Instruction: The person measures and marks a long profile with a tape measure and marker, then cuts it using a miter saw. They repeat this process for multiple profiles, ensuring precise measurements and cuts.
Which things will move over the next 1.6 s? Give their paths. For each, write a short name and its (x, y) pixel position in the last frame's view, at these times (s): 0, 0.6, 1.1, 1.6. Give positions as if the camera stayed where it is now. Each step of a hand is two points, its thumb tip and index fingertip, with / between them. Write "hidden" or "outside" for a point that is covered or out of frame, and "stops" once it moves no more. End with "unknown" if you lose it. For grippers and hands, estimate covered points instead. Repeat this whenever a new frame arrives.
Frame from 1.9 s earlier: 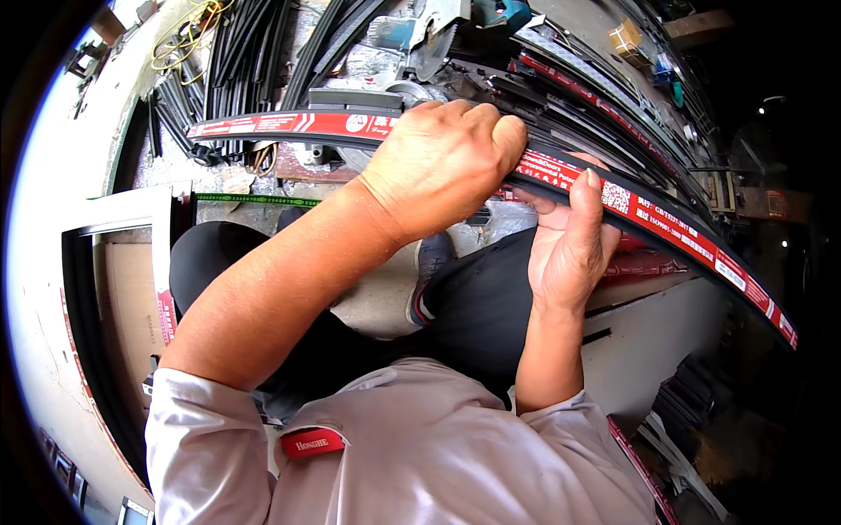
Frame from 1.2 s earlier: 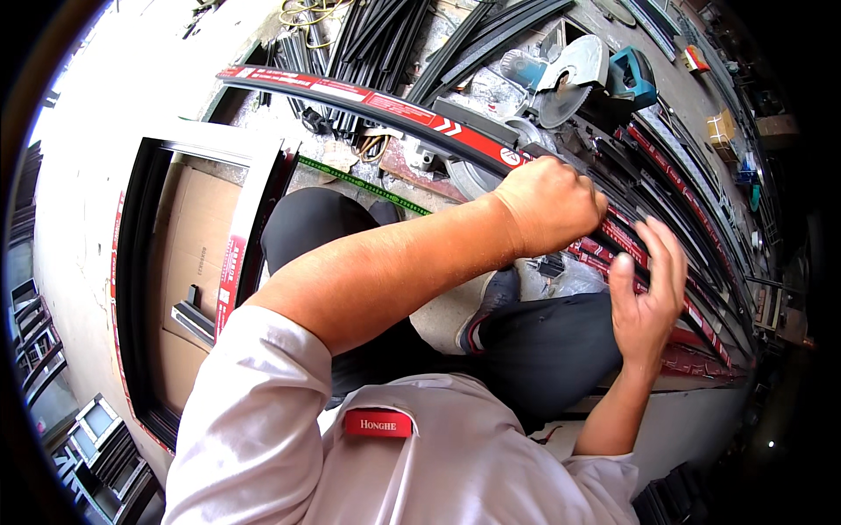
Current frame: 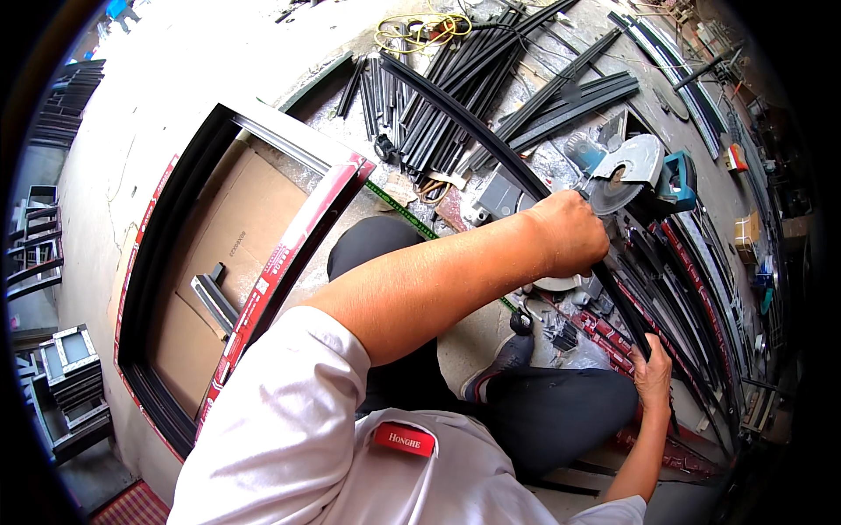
long black profile with red film: (578, 236) (622, 297) (632, 301) (632, 308)
left hand: (582, 248)/(580, 239) (609, 304)/(610, 303) (614, 313)/(614, 307) (612, 317)/(610, 299)
right hand: (636, 346)/(645, 337) (650, 364)/(654, 364) (658, 369)/(662, 360) (655, 372)/(659, 368)

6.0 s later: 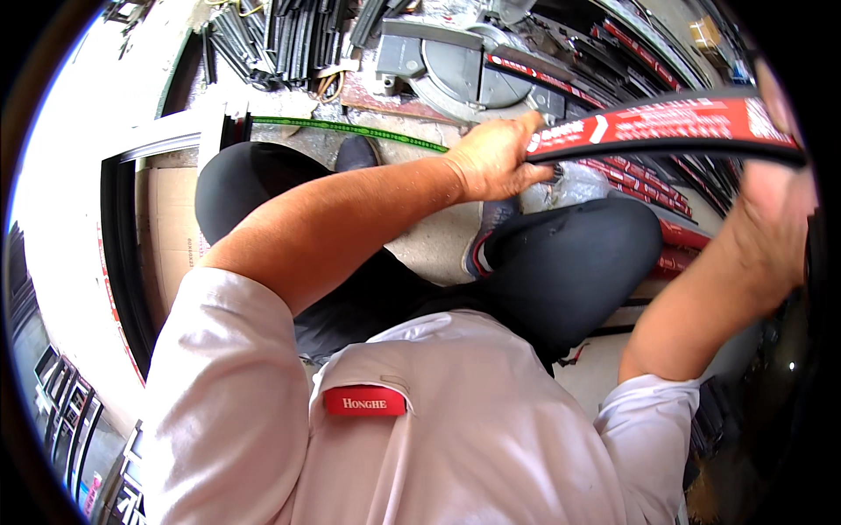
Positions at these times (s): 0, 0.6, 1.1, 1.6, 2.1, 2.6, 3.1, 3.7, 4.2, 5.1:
long black profile with red film: (618, 131) (608, 111) (535, 76) (544, 65) (508, 28) (388, 29) (397, 57) (386, 64) (350, 61) (363, 69)
left hand: (543, 169)/(535, 138) (604, 142)/(594, 108) (580, 150)/(590, 131) (599, 147)/(608, 137) (557, 90)/(565, 76) (314, 33)/(309, 21) (305, 60)/(301, 51) (322, 76)/(318, 64) (328, 74)/(321, 67) (318, 72)/(313, 62)

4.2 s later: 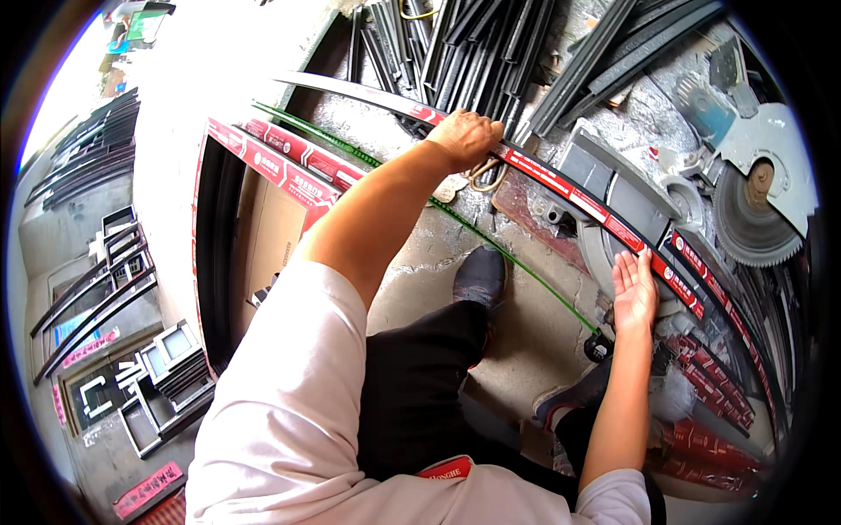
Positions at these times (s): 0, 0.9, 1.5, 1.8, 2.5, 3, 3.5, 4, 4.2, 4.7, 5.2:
long black profile with red film: (519, 159) (533, 167) (441, 119) stops
tape measure with green blade: (440, 207) (440, 207) (459, 243) (467, 251) (476, 197) (441, 140) (376, 242) (358, 278) (354, 286) (347, 300) (347, 302)
left hand: (490, 148)/(484, 136) (478, 142)/(476, 128) (507, 171)/(519, 130) (531, 211)/(534, 177) (513, 205)/(510, 176) (458, 219)/(453, 177) (314, 287)/(305, 284) (291, 328)/(286, 334) (290, 332)/(285, 338) (286, 338)/(282, 344) (287, 342)/(284, 347)
right hand: (648, 250)/(636, 247) (598, 349)/(619, 342) (585, 359)/(592, 336) (602, 360)/(604, 348) (655, 345)/(655, 334) (676, 329)/(679, 311) (613, 208)/(610, 192) (420, 87)/(384, 92) (396, 99)/(363, 105) (369, 124)/(347, 125) (367, 131)/(347, 132)

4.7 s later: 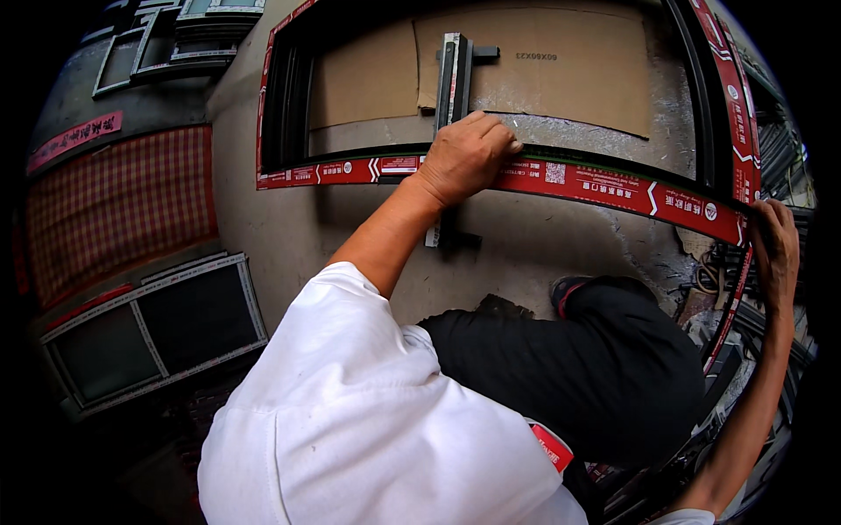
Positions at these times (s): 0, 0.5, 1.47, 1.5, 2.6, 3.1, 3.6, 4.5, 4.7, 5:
tape measure with green blade: (532, 154) (531, 155) (552, 150) (553, 149) (547, 137) stops
left hand: (516, 144)/(505, 143) (507, 145)/(496, 144) (496, 139)/(491, 141) (495, 138)/(490, 140) (484, 130)/(478, 133) unknown

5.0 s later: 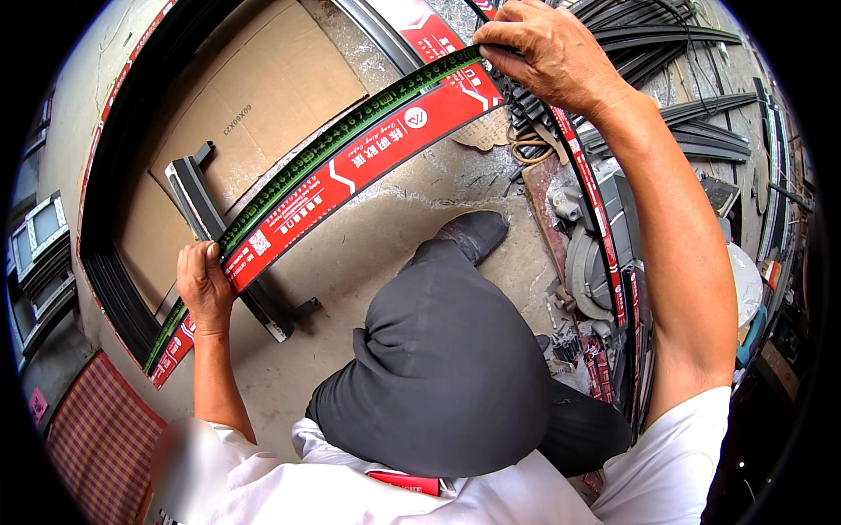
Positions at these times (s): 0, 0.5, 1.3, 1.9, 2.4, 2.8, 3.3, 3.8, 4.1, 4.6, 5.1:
tape measure with green blade: (280, 181) (280, 180) (280, 180) (281, 180) (281, 180) (281, 181) (280, 180) (281, 179) (281, 179) (282, 179) (405, 96)
right hand: (494, 56)/(494, 47) (493, 55)/(492, 47) (492, 55)/(491, 47) (491, 54)/(492, 48) (489, 53)/(494, 47) (491, 54)/(495, 49) (487, 56)/(496, 51) (489, 55)/(498, 51) (488, 55)/(496, 50) (491, 51)/(491, 42) (643, 230)/(643, 222)

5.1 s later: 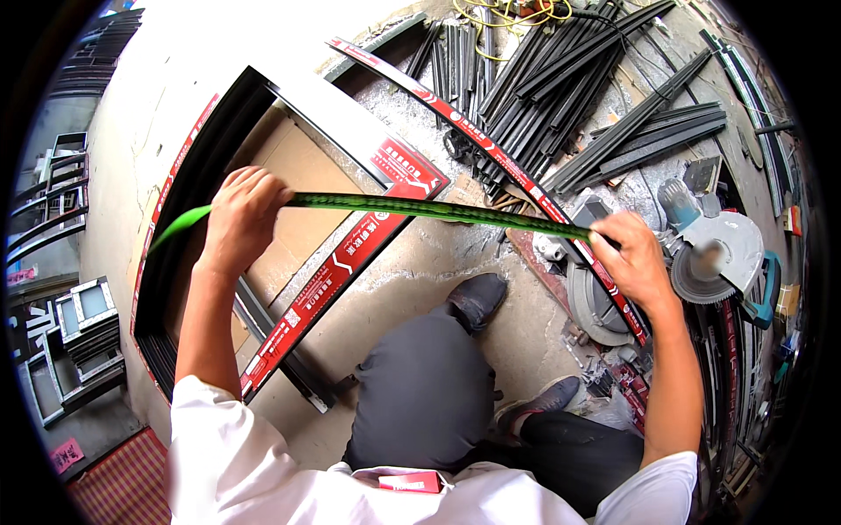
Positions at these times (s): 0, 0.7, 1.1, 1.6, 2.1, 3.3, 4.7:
long black profile with red film: (519, 177) (541, 198) (534, 197) (527, 195) (527, 194) (538, 207) (558, 225)
tape measure with green blade: (361, 202) (535, 181) (535, 195) (527, 201) (528, 200) (542, 214) (570, 239)
left hand: (290, 190)/(278, 193) (561, 229)/(553, 197) (542, 213)/(544, 199) (531, 208)/(536, 194) (527, 202)/(533, 192) (521, 203)/(530, 191) (518, 192)/(530, 183)
right hand: (597, 241)/(598, 234) (666, 370)/(667, 366) (649, 360)/(650, 357) (642, 342)/(642, 339) (640, 338)/(640, 334) (640, 336)/(640, 333) (630, 329)/(635, 329)

